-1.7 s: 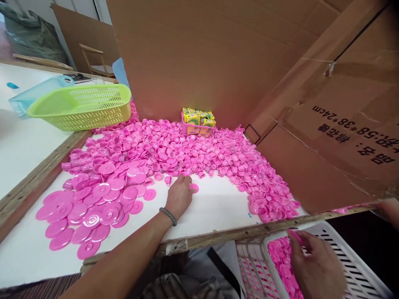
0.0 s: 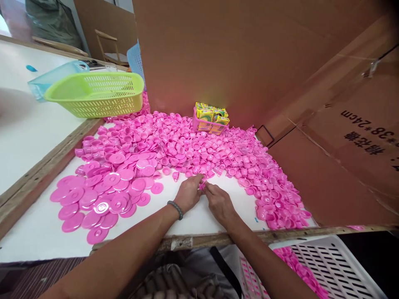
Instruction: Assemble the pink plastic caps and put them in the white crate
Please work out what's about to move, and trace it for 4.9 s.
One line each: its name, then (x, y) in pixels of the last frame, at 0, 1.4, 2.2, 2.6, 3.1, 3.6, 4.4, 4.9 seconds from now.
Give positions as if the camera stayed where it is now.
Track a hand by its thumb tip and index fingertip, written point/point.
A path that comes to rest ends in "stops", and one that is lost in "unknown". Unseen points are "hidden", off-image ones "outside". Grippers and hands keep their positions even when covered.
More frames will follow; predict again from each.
pink plastic cap: (202, 186) (207, 198) stops
left hand: (202, 190)/(205, 178) (210, 195)/(202, 192) (205, 189)/(204, 192) (204, 190)/(205, 192) (202, 189)/(200, 189) (208, 189)/(202, 191) (205, 191)/(204, 190) (202, 193)/(202, 191)
right hand: (209, 193)/(201, 190) (205, 199)/(204, 192) (205, 198)/(206, 196) (205, 197)/(205, 197) (212, 197)/(207, 190) (209, 199)/(207, 190) (208, 199)/(206, 191) (206, 200)/(205, 197)

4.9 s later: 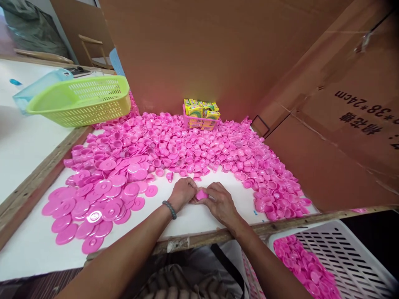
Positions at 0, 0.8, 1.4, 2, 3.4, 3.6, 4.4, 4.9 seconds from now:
right hand: (201, 198)/(200, 195) (202, 193)/(202, 193) (203, 192)/(202, 193) (200, 197)/(202, 191) (224, 201)/(232, 200) (227, 203)/(234, 201) stops

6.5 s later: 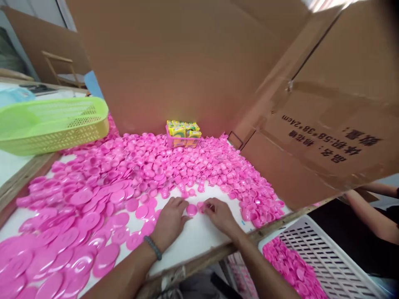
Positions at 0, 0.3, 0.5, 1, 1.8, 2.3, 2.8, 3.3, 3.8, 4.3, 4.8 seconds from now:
pink plastic cap: (191, 210) (191, 211) (192, 212) (193, 210) (192, 212) (192, 216) (191, 216) (189, 214) (191, 214) (193, 221) (192, 215)
left hand: (188, 215)/(190, 209) (186, 214)/(185, 214) (190, 214)/(189, 211) (190, 215)/(192, 202) (196, 216)/(194, 200) (192, 210)/(192, 211) (195, 219)/(193, 202) (193, 217)/(191, 198) (194, 217)/(193, 211) (196, 213)/(188, 212) (198, 218)/(189, 214)
right hand: (206, 208)/(204, 210) (211, 202)/(209, 205) (209, 205)/(208, 205) (203, 210)/(200, 215) (197, 207)/(196, 211) (209, 211)/(206, 214) (201, 213)/(197, 216) (197, 217)/(192, 221) (196, 212)/(194, 216) (192, 221)/(190, 216) (192, 221)/(194, 213)

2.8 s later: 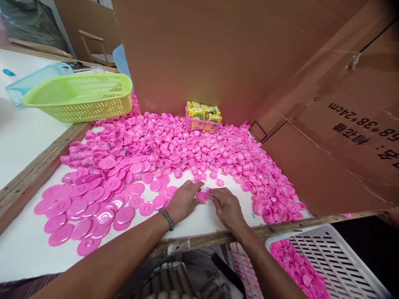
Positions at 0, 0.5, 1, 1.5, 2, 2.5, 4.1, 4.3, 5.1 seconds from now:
pink plastic cap: hidden hidden hidden (189, 208) (189, 208) (189, 208) (188, 213) (205, 206) (208, 203)
left hand: (205, 200)/(205, 185) (203, 198)/(204, 180) (205, 198)/(204, 192) (207, 195)/(199, 193) (208, 200)/(200, 194) (207, 200)/(198, 193) (187, 211)/(189, 204) (199, 206)/(200, 201) (207, 205)/(211, 194)
right hand: (212, 196)/(208, 198) (207, 199)/(202, 201) (207, 194)/(204, 197) (202, 202)/(200, 197) (202, 201)/(205, 194) (205, 204)/(204, 204) unknown

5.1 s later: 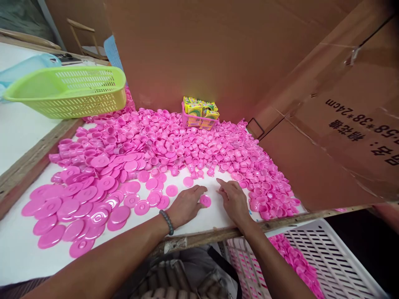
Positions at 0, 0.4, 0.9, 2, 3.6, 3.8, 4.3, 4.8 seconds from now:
left hand: (204, 203)/(208, 192) (202, 201)/(206, 190) (203, 202)/(207, 188) (206, 196)/(196, 191) (203, 200)/(198, 191) (204, 202)/(200, 193) (191, 186)/(188, 179) (191, 180)/(192, 183)
right hand: (222, 190)/(218, 180) (228, 191)/(229, 194) (213, 202)/(202, 200) (204, 199)/(202, 200) (202, 205)/(200, 201) (200, 205)/(199, 200) (248, 200)/(247, 201) (205, 180)/(203, 186)

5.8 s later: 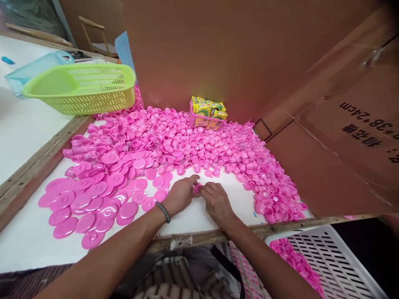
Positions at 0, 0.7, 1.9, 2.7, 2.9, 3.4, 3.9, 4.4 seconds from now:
pink plastic cap: (196, 189) (203, 197) (204, 198) (204, 205) (218, 210) hidden hidden hidden
pink plastic cap: hidden hidden hidden hidden hidden (194, 193) (211, 199) hidden
small pink plastic piece: hidden hidden hidden hidden hidden hidden (213, 182) (223, 200)
left hand: (197, 193)/(202, 179) (207, 193)/(197, 187) (208, 197)/(199, 191) (209, 202)/(202, 196) (205, 197)/(199, 192) (191, 186)/(188, 182) (213, 205)/(208, 200) (209, 193)/(209, 195)
right hand: (204, 194)/(198, 196) (203, 198)/(199, 192) (206, 201)/(204, 197) (202, 209)/(202, 202) (222, 210)/(220, 208) (247, 200)/(242, 197) (214, 184)/(211, 181) (222, 200)/(221, 198)

